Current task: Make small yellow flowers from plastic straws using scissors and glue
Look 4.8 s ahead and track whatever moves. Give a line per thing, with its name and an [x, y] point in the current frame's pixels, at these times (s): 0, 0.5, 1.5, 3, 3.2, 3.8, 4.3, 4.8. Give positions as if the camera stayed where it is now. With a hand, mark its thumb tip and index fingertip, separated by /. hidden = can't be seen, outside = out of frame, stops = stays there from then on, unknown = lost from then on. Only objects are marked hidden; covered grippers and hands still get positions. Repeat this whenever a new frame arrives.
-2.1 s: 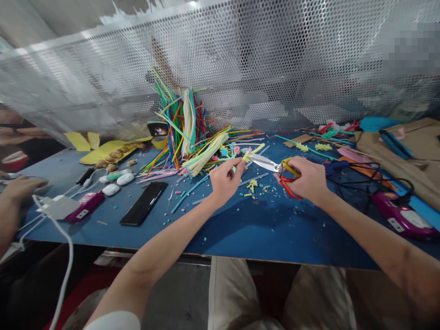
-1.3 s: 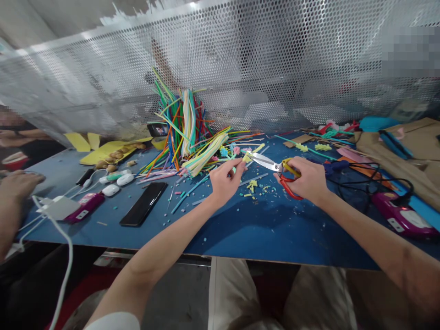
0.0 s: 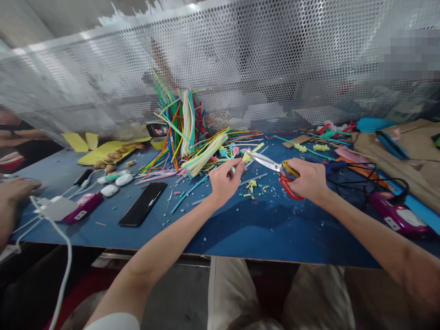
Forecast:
scissors with red and yellow handles: [280, 169] [281, 169] [289, 169] [288, 176] stops
yellow straw flower with stem: [247, 158] [248, 157] [255, 160] [264, 174] stops
left hand: [244, 163]/[244, 165] [244, 163]/[245, 163] [246, 165]/[248, 163] [259, 179]/[259, 176] stops
right hand: [284, 173]/[292, 176] [285, 173]/[293, 175] [289, 174]/[300, 174] [275, 175]/[273, 172] [272, 176]/[272, 174] [276, 173]/[276, 174] stops

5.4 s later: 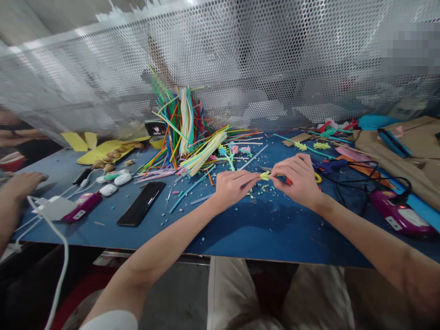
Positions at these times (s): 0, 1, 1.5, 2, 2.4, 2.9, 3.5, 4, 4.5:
blue hot glue gun: [331, 166] [331, 166] [331, 166] [331, 166] [331, 166] [331, 166] [331, 166] [322, 165] hidden
left hand: [259, 181]/[260, 177] [257, 177]/[257, 175] [258, 179]/[258, 177] [258, 180]/[259, 178] [258, 180]/[259, 179] [256, 177]/[256, 176] [253, 173]/[253, 172] stops
right hand: [273, 175]/[274, 177] [275, 175]/[275, 173] [275, 177]/[274, 174] [271, 178]/[270, 176] [275, 171]/[274, 175] [290, 158]/[290, 165] [281, 173]/[279, 171] [327, 161]/[323, 155] unknown

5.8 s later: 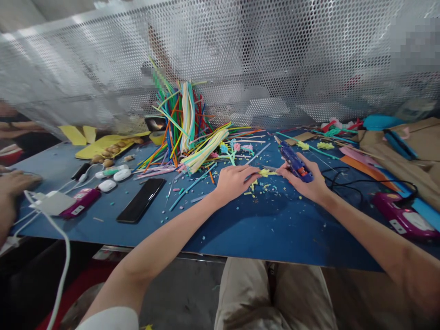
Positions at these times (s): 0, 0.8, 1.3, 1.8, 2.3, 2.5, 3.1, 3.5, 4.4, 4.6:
yellow straw flower with stem: [265, 172] [260, 167] [260, 168] [260, 168] [256, 161] [255, 160] [254, 156] [255, 159] stops
blue hot glue gun: [294, 160] [296, 168] [297, 172] [297, 171] [305, 156] [303, 166] [319, 168] stops
left hand: [259, 176]/[259, 172] [255, 171]/[253, 170] [256, 171]/[253, 170] [256, 171]/[253, 170] [250, 165]/[249, 165] [249, 163]/[248, 163] [248, 161]/[247, 161] [249, 163]/[248, 162] stops

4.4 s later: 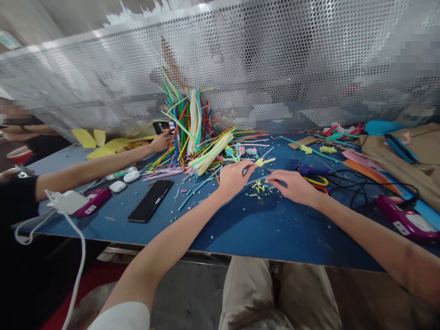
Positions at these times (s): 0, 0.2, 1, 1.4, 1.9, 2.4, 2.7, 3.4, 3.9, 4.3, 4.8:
yellow straw flower with stem: [260, 162] [261, 163] [263, 168] [265, 171] [266, 173] [268, 174] stops
left hand: [255, 167]/[254, 166] [256, 167]/[254, 167] [259, 171]/[257, 171] [261, 174]/[259, 173] [263, 176]/[260, 175] [264, 177]/[262, 175] stops
right hand: [271, 182]/[264, 183] [280, 178]/[271, 179] [285, 171]/[281, 172] [286, 171]/[285, 172] [285, 170]/[283, 171] [283, 174]/[281, 174] [281, 177]/[281, 178] [280, 176]/[281, 178] [281, 178]/[280, 173] [280, 174]/[278, 175] [278, 176]/[276, 173]

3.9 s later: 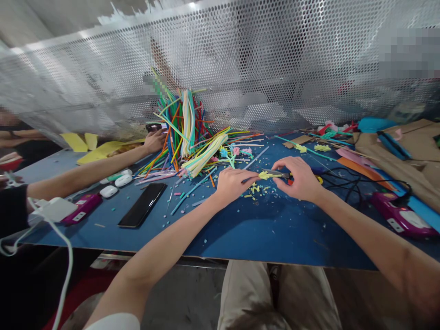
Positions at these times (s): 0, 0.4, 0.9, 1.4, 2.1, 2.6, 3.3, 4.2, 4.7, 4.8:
yellow straw flower with stem: [264, 175] [263, 173] [264, 174] [264, 176] [264, 175] [264, 173] [260, 170] [257, 166] stops
left hand: [259, 179]/[258, 177] [259, 178]/[257, 176] [258, 178]/[259, 176] [258, 179]/[259, 177] [258, 178]/[259, 176] [258, 178]/[258, 175] [254, 173]/[254, 172] [252, 170]/[251, 168] stops
right hand: [275, 179]/[274, 173] [274, 175]/[273, 175] [272, 177]/[271, 173] [273, 177]/[270, 178] [274, 176]/[272, 174] [279, 170]/[274, 168] [318, 170]/[305, 165] [295, 186]/[291, 181] unknown

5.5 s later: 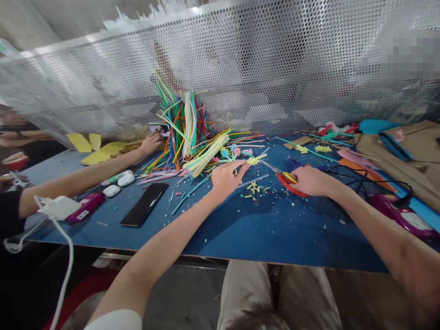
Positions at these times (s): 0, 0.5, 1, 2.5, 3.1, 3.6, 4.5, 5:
scissors with red and yellow handles: [283, 174] [289, 157] [278, 166] [277, 168] [289, 155] [281, 176] stops
yellow straw flower with stem: [253, 161] [249, 156] [248, 156] [249, 157] [251, 158] [259, 167] [263, 174] [262, 174]
left hand: [248, 165]/[247, 164] [243, 161]/[243, 162] [244, 162]/[246, 167] [245, 163]/[246, 167] [245, 163]/[246, 162] [250, 170]/[253, 167] [257, 178]/[258, 175] [257, 178]/[257, 175]
right hand: [289, 186]/[298, 187] [282, 169]/[289, 163] [276, 178]/[283, 167] [278, 176]/[283, 175] [280, 165]/[291, 167] [284, 180]/[290, 177] [282, 171]/[281, 173] [310, 172]/[306, 163]

